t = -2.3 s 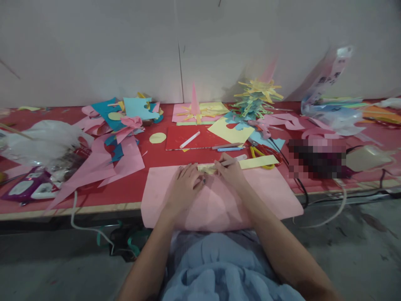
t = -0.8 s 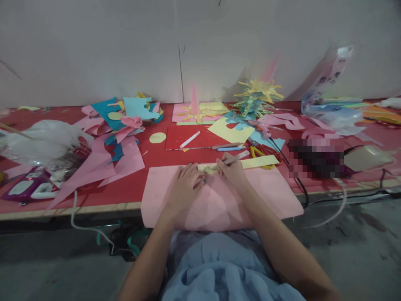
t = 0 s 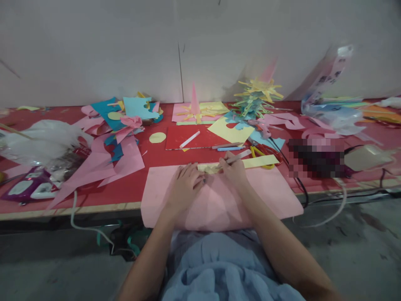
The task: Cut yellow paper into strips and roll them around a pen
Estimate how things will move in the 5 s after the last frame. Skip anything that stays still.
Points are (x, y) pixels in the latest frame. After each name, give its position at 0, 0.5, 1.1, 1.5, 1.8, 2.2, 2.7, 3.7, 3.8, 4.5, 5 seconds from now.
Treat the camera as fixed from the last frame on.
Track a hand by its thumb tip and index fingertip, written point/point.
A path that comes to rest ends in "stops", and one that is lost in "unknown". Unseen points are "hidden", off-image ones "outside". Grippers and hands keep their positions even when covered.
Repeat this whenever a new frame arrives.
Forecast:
pen with pale pink end: (237, 157) (237, 157) (237, 156) (238, 156) (237, 156) (242, 160) (237, 163) (233, 165) stops
right hand: (220, 159)/(227, 164) (221, 160)/(227, 165) (221, 160)/(227, 165) (223, 160)/(229, 164) (223, 161)/(229, 165) (221, 154)/(224, 164) (216, 157)/(224, 169) stops

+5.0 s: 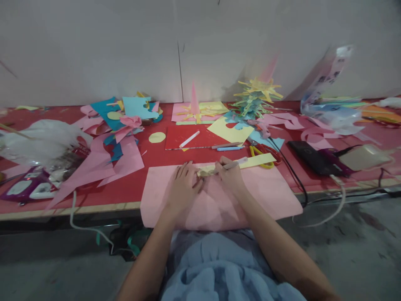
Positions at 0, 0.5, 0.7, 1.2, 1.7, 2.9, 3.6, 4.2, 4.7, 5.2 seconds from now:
long yellow paper strip: (241, 163) (245, 162) (243, 161) (242, 162) (242, 162) (244, 162) (241, 161) (233, 163) (243, 160) (245, 159)
pen with pale pink end: (233, 164) (244, 166) (241, 165) (236, 163) (235, 163) (238, 162) (247, 162) (257, 162) (240, 159) (239, 167)
left hand: (200, 179)/(199, 172) (202, 182)/(207, 173) (204, 182)/(205, 171) (202, 181)/(205, 171) (202, 181)/(204, 171) (201, 181)/(205, 172) (203, 181)/(205, 171) (204, 182)/(204, 165) (207, 186)/(206, 169) (206, 184)/(207, 172)
right hand: (216, 163)/(224, 170) (228, 155)/(233, 168) (223, 156)/(229, 168) (218, 161)/(225, 169) (218, 161)/(226, 170) (223, 163)/(230, 169) unknown

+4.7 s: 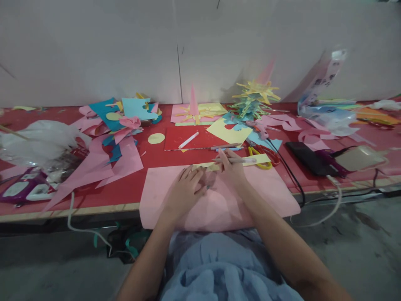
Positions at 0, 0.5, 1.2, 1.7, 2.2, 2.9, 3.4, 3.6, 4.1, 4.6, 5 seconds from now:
right hand: (219, 150)/(220, 160) (218, 153)/(222, 164) (216, 154)/(224, 163) (214, 157)/(221, 163) (214, 157)/(222, 163) (216, 158)/(223, 163) (218, 160)/(224, 163) stops

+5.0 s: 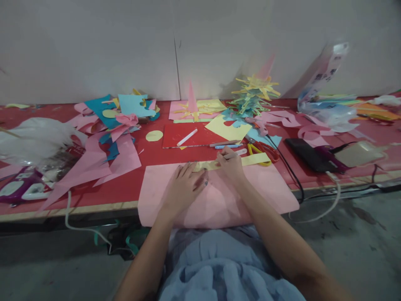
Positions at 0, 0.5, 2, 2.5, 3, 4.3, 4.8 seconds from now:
right hand: (218, 155)/(224, 159) (224, 153)/(228, 158) (227, 153)/(232, 160) (218, 152)/(223, 158) (214, 157)/(222, 162) (217, 158)/(224, 163) (217, 159)/(224, 163)

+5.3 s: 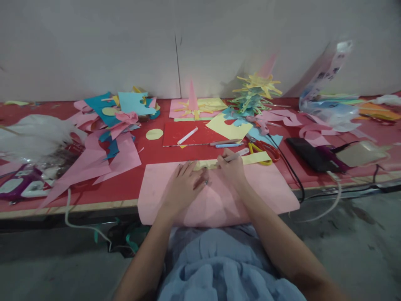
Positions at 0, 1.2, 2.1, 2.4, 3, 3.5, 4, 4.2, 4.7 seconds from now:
pen with pale pink end: (236, 155) (241, 154) (239, 155) (241, 155) (233, 163) (234, 161) stops
right hand: (220, 158)/(226, 162) (224, 155)/(231, 160) (224, 157)/(231, 161) (225, 157)/(231, 162) (215, 156)/(215, 162) (214, 157)/(222, 166) (215, 158)/(223, 166) (216, 158)/(224, 166) (218, 158)/(226, 165)

